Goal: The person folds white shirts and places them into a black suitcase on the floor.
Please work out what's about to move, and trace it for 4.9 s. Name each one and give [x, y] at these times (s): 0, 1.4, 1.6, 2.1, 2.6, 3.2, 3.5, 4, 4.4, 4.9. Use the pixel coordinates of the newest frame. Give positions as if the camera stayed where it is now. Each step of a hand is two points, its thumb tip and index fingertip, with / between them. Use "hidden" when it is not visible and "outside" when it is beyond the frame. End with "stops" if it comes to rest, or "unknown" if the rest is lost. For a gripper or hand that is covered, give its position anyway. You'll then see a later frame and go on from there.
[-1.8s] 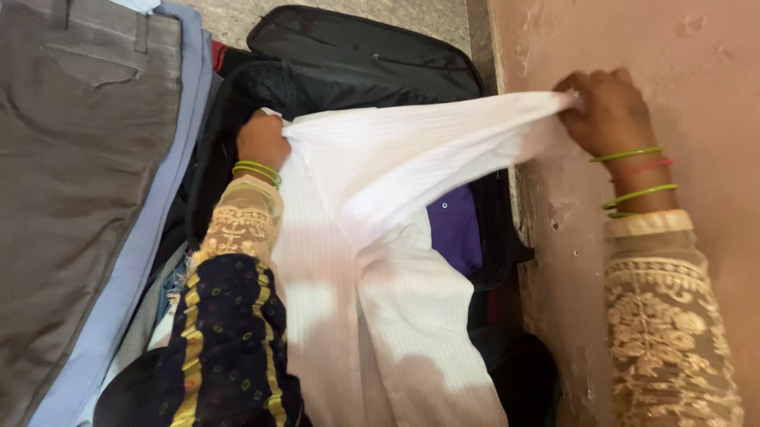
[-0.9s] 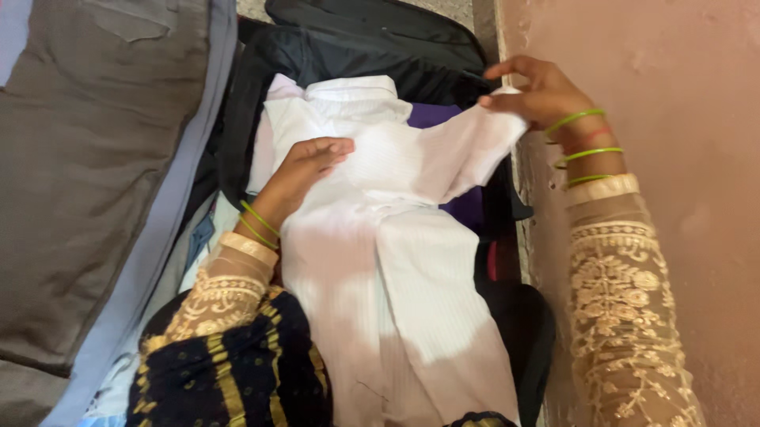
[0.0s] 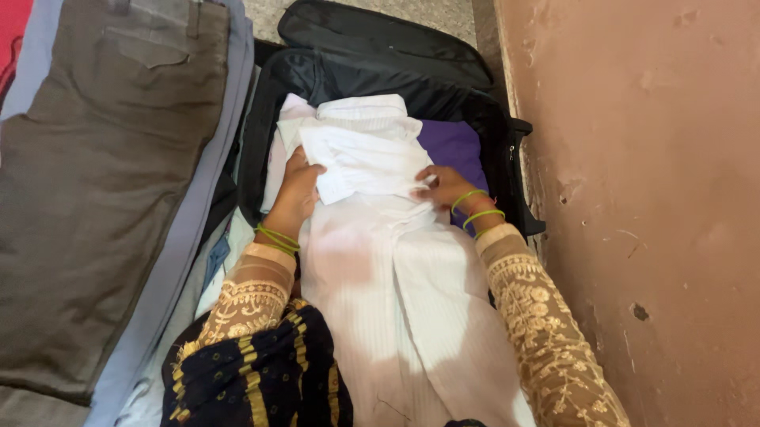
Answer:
white ribbed shirt: [380, 231] [372, 225] [376, 228] [403, 292] [419, 319] [424, 331] [416, 329] [404, 248] [384, 223] [370, 213]
left hand: [325, 169]/[323, 139] [325, 201]/[316, 193] [321, 176]/[320, 167] [304, 335]/[302, 324] outside outside outside [323, 279]/[330, 269] [323, 280]/[312, 262] [313, 275]/[312, 244]
right hand: [421, 189]/[423, 180] [385, 189]/[380, 172] [407, 190]/[403, 174] [542, 333]/[540, 320] outside outside outside [500, 281]/[479, 280] [487, 273]/[486, 253] [375, 238]/[378, 222]

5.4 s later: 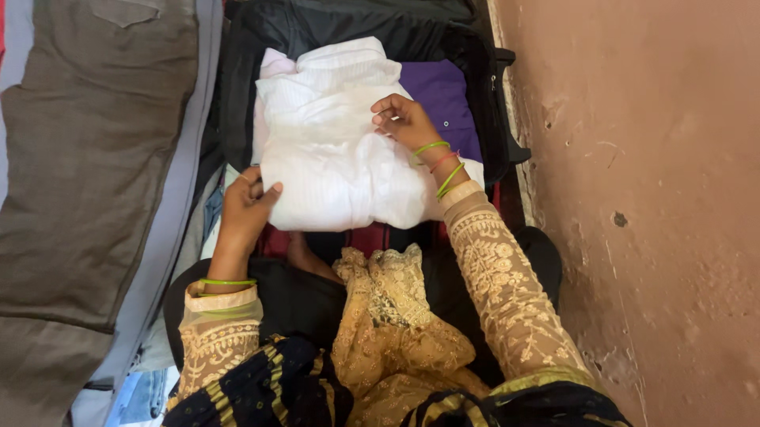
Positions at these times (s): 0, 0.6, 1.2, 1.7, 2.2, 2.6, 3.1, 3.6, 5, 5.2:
white ribbed shirt: [342, 142] [342, 136] [344, 134] [355, 144] [363, 153] [355, 160] [355, 138] [382, 142] [348, 111] [346, 115]
left hand: [281, 186]/[278, 170] [380, 175]/[370, 165] [387, 175]/[382, 153] [266, 183]/[232, 176] [288, 189]/[287, 182] [271, 195]/[255, 185] [273, 197]/[265, 144] [302, 212]/[310, 195] [293, 101]/[272, 97] [279, 106]/[272, 102]
right hand: [378, 122]/[378, 120] [383, 145]/[377, 143] [415, 123]/[408, 112] [495, 187]/[491, 187] [475, 195]/[473, 177] [477, 191]/[474, 177] [477, 186]/[479, 161] [531, 181]/[532, 172] [408, 81]/[420, 85] [402, 79]/[405, 86]

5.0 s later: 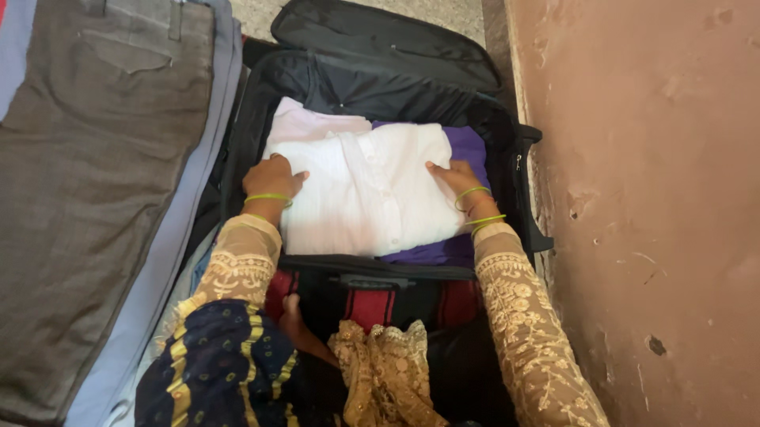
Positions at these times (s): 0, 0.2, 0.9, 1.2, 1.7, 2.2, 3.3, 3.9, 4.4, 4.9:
white ribbed shirt: [362, 190] [360, 193] [368, 189] [366, 184] [367, 188] [373, 184] [365, 201] [426, 128] [429, 151] [370, 148]
left hand: [304, 178]/[281, 171] [288, 181]/[281, 174] [288, 141]/[292, 132] [271, 137]/[272, 133] [280, 134]/[279, 136] [271, 134]/[271, 128] [235, 227]/[232, 217] [283, 232]/[292, 224] [349, 185]/[360, 172] [328, 130]/[320, 108]
right hand: [429, 164]/[440, 166] [424, 164]/[426, 167] [436, 161]/[433, 164] [439, 156]/[439, 154] [444, 121]/[445, 120] [457, 127]/[467, 124] [420, 189]/[428, 183] [481, 110]/[478, 89] [501, 131]/[485, 113] [381, 193]/[366, 185]

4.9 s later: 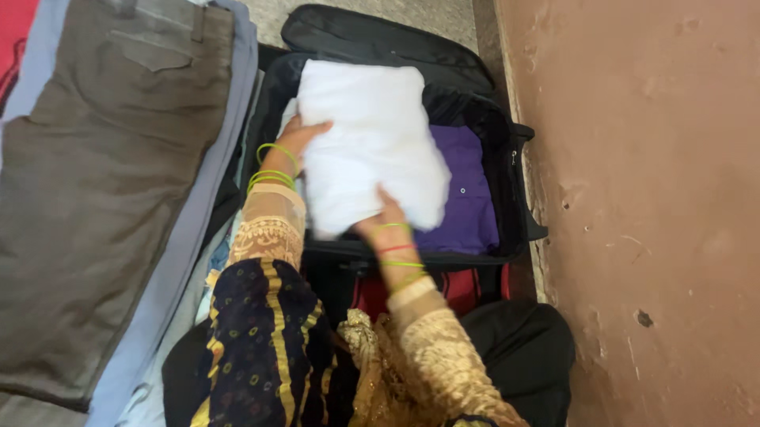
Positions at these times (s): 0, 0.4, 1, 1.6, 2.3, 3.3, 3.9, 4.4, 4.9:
white ribbed shirt: [368, 145] [346, 160] [339, 162] [339, 176] stops
left hand: [331, 127]/[324, 110] [304, 145]/[292, 114] [315, 209]/[317, 208] [309, 210]/[323, 181] [306, 213]/[318, 179] [310, 213]/[312, 195] [310, 211]/[300, 204] [364, 299]/[358, 246] [363, 292]/[359, 235]
right hand: [379, 182]/[365, 177] [334, 198]/[323, 199] [385, 220]/[371, 217] [383, 141]/[383, 123] [309, 147]/[305, 119] [394, 149]/[388, 147] [348, 296]/[346, 291] [333, 358]/[354, 350] [351, 363]/[366, 357]

